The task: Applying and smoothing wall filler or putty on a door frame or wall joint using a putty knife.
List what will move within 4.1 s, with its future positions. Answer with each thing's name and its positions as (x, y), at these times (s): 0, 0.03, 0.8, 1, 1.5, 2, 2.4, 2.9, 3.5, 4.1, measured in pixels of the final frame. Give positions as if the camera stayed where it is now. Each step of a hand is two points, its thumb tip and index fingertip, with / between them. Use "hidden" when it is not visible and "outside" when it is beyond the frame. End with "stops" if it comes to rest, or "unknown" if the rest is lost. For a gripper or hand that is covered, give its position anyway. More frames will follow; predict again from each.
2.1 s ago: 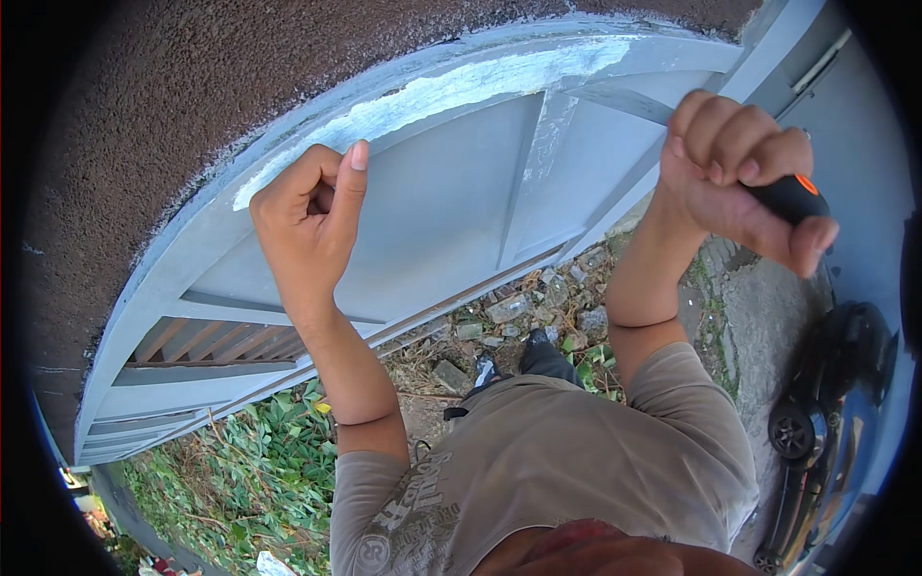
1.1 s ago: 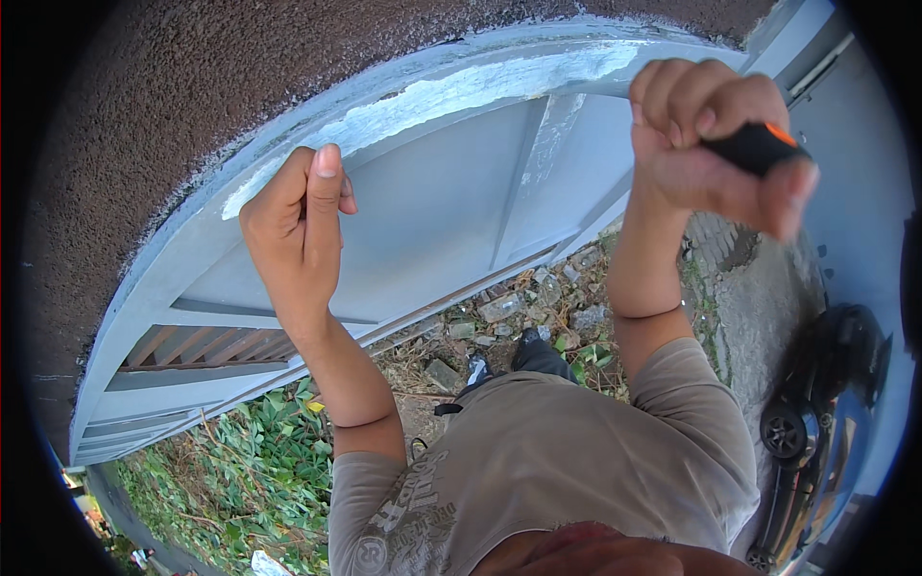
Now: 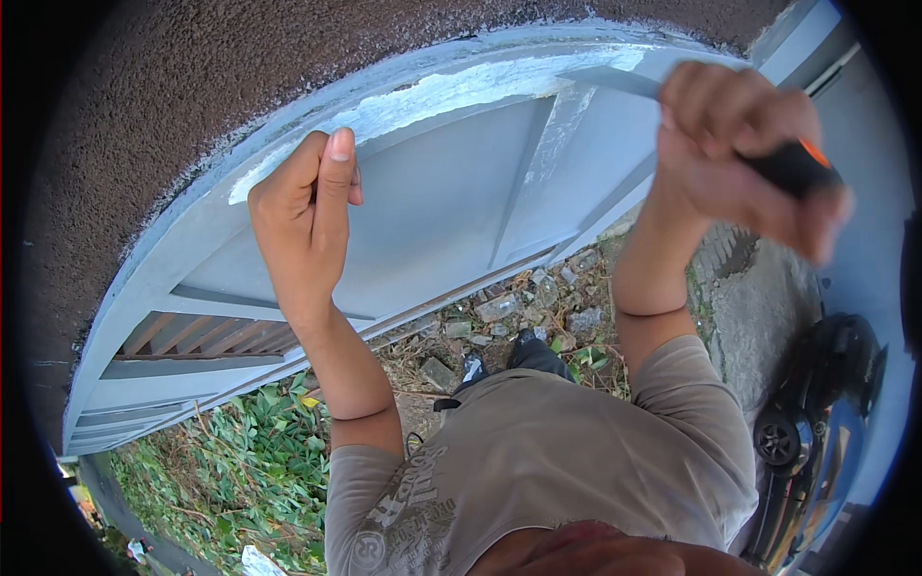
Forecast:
putty knife with black and orange handle: (706, 118) (674, 95) (587, 260) (616, 278) (619, 305) (777, 202) (700, 99) (692, 120) (709, 106) (694, 86)
left hand: (348, 133)/(348, 190) (346, 132)/(347, 189) (337, 141)/(346, 189) (390, 200)/(396, 223) (222, 279)/(247, 257) (159, 280)/(206, 240) (176, 327)/(214, 264) (180, 326)/(214, 267) (174, 310)/(213, 266) (168, 298)/(212, 255)
right hand: (839, 212)/(756, 154) (817, 156)/(721, 111) (603, 275)/(610, 257) (600, 312)/(604, 297) (620, 278)/(616, 276) (877, 322)/(798, 229) (824, 142)/(715, 92) (812, 221)/(722, 142) (833, 243)/(755, 152) (849, 200)/(750, 117)

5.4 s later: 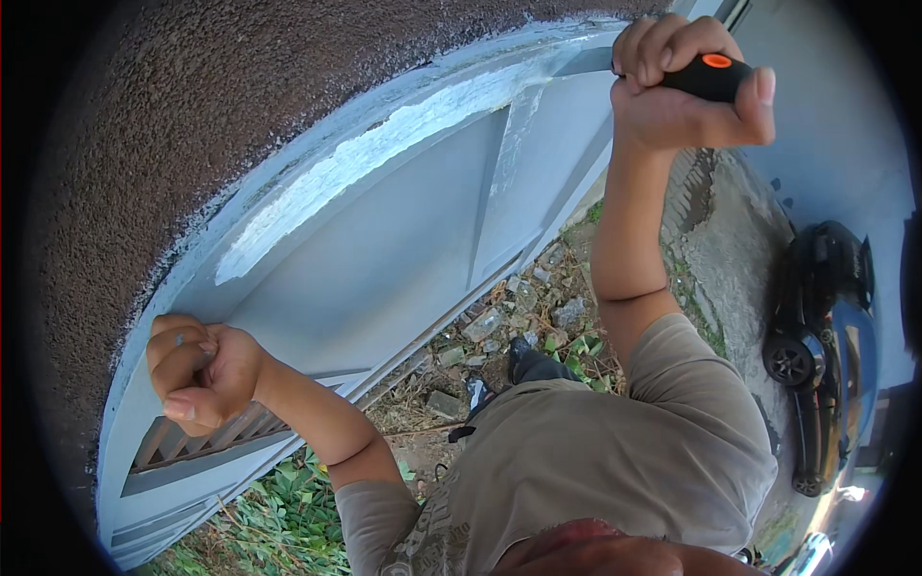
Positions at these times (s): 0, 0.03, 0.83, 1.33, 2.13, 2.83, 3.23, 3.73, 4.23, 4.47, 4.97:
putty knife with black and orange handle: (651, 69) (662, 73) (674, 76) (627, 56) (502, 264) (574, 279) (513, 273) (538, 240) (555, 130) (550, 127) (550, 98)
left hand: (169, 403)/(203, 352) (168, 402)/(202, 351) (170, 396)/(203, 349) (170, 394)/(204, 350) (173, 380)/(205, 346) (155, 391)/(196, 348) (514, 306)/(482, 267) (531, 288)/(514, 256) (481, 245)/(463, 230) (448, 275)/(428, 262) (414, 273)/(352, 262)
right hand: (825, 198)/(730, 124) (823, 179)/(724, 109) (782, 111)/(694, 78) (727, 68)/(645, 60) (492, 279)/(509, 269) (566, 286)/(558, 288) (502, 283)/(474, 292) (545, 252)/(515, 249) (564, 138)/(546, 159) (556, 134)/(542, 156) (565, 114)/(556, 129)

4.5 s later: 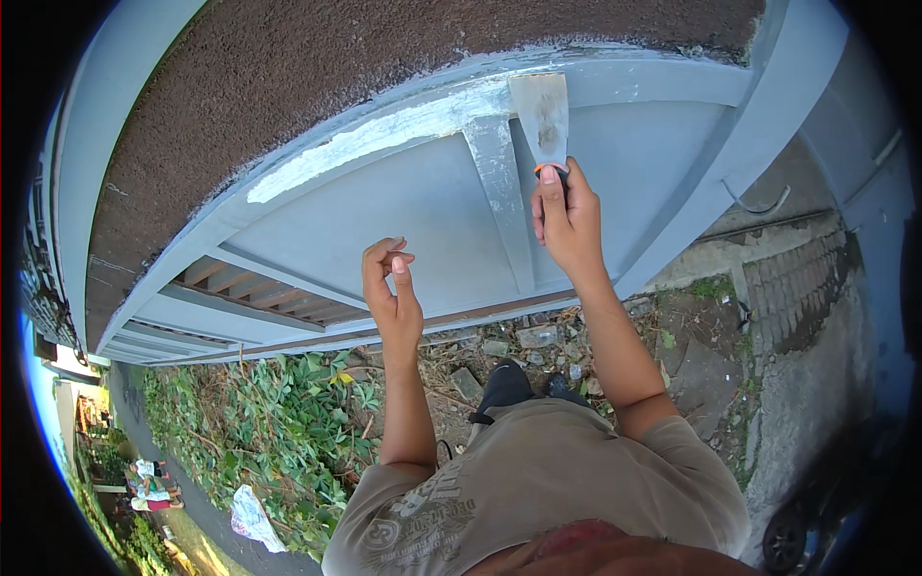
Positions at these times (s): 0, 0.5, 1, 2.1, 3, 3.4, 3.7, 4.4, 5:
putty knife with black and orange handle: (549, 161) (552, 131) (564, 163) (542, 160) (515, 250) (494, 259) (341, 219) (474, 99) (472, 128)
left hand: (399, 256)/(401, 241) (381, 244)/(353, 219) (385, 252)/(346, 231) (392, 248)/(350, 227) (507, 318)/(475, 272) (483, 260)/(472, 253) (219, 333)/(297, 276) (330, 72)/(407, 105) (329, 140)/(418, 151)
right hand: (544, 170)/(538, 188) (554, 151)/(560, 165) (554, 175)/(556, 191) (538, 168)/(529, 184) (516, 258)/(491, 258) (542, 282)/(499, 271) (593, 389)/(598, 395) (628, 396)/(624, 399) (627, 397)/(621, 404)

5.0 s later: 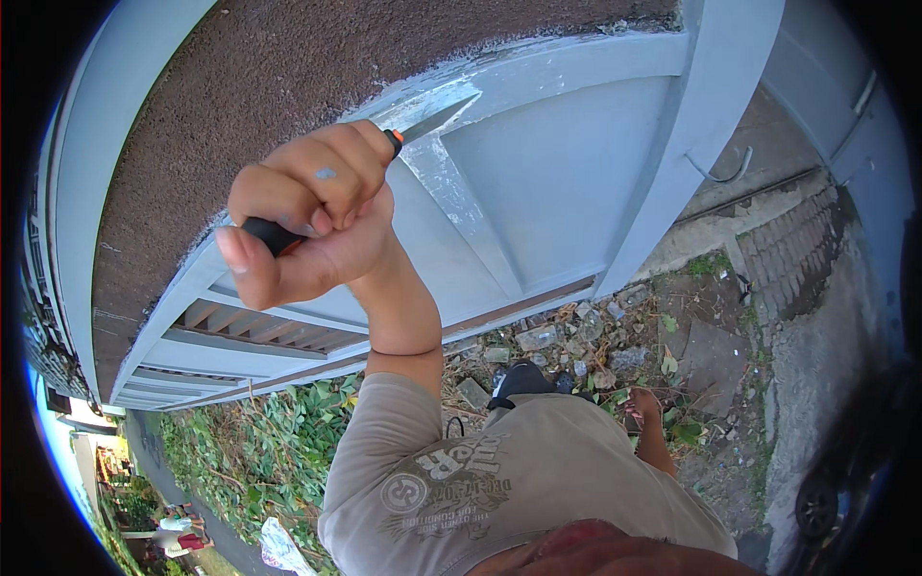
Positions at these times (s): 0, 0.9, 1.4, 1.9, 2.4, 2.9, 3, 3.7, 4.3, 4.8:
putty knife with black and orange handle: (360, 166) (354, 144) (362, 130) (360, 135) (331, 158) (366, 160) (377, 147) (366, 166) (377, 97) (322, 156)
left hand: (245, 205)/(323, 194) (245, 165)/(322, 163) (280, 122)/(348, 132) (290, 117)/(360, 132) (232, 188)/(321, 168) (264, 215)/(347, 190) (314, 168)/(381, 168) (246, 233)/(326, 200) (275, 61)/(363, 76) (197, 184)/(281, 173)

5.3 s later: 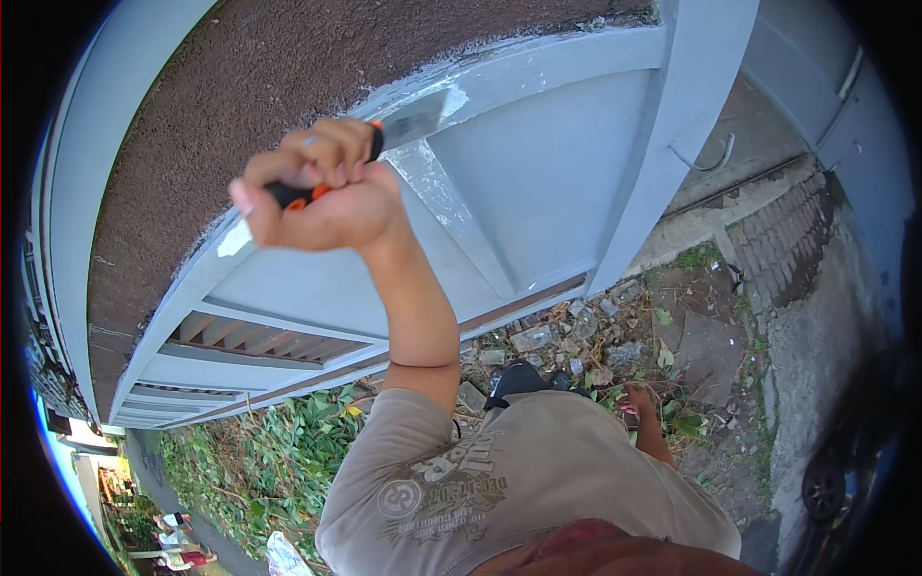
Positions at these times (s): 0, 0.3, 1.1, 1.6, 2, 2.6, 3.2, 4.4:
putty knife with black and orange handle: (354, 150) (394, 150) (356, 151) (389, 120) (397, 97) (367, 154) (554, 307) (401, 105)
left hand: (237, 182)/(311, 167) (232, 224)/(310, 205) (235, 213)/(306, 185) (299, 101)/(367, 118) (334, 45)/(388, 83) (301, 148)/(374, 160) (576, 312)/(569, 304) (324, 309)/(355, 301)
right hand: (626, 385)/(622, 392) (626, 389)/(624, 393) (623, 391)/(619, 397) (624, 390)/(620, 396) (622, 395)/(618, 401) (621, 388)/(619, 395) (553, 328)/(550, 282) (415, 33)/(423, 78)

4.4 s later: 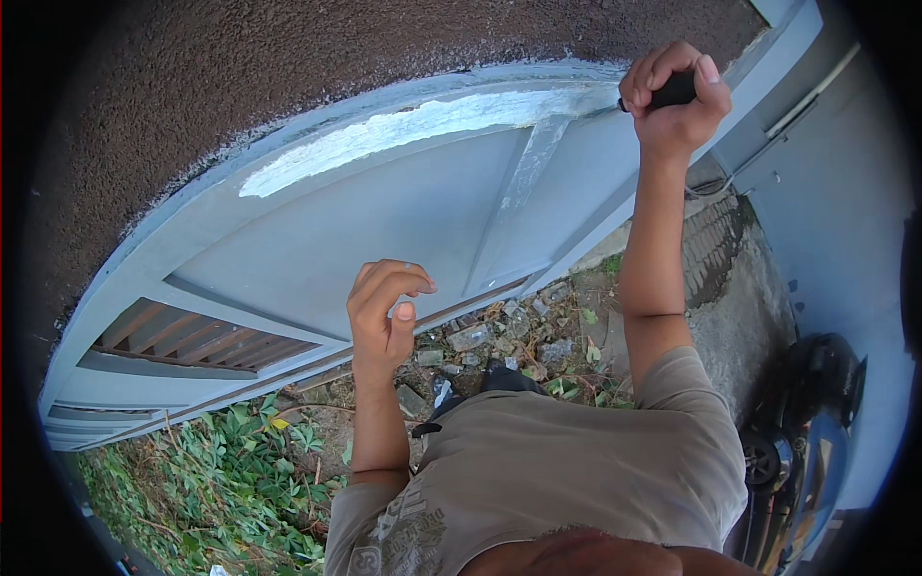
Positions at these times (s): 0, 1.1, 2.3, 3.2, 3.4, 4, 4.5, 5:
putty knife with black and orange handle: (643, 98) (694, 148) (705, 130) (716, 147) (688, 116) (653, 120) (559, 256) (634, 240)
left hand: (414, 299)/(425, 290) (404, 269)/(422, 270) (391, 265)/(410, 266) (379, 277)/(400, 274) (380, 279)/(401, 278) (384, 283)/(403, 283) (412, 279)/(424, 283) (456, 269)/(459, 280)
right hand: (739, 89)/(675, 92) (794, 190)/(732, 165) (813, 175)/(734, 141) (822, 201)/(754, 167) (810, 156)/(740, 129) (769, 154)/(701, 141) (560, 263)/(566, 248) (624, 271)/(625, 256)

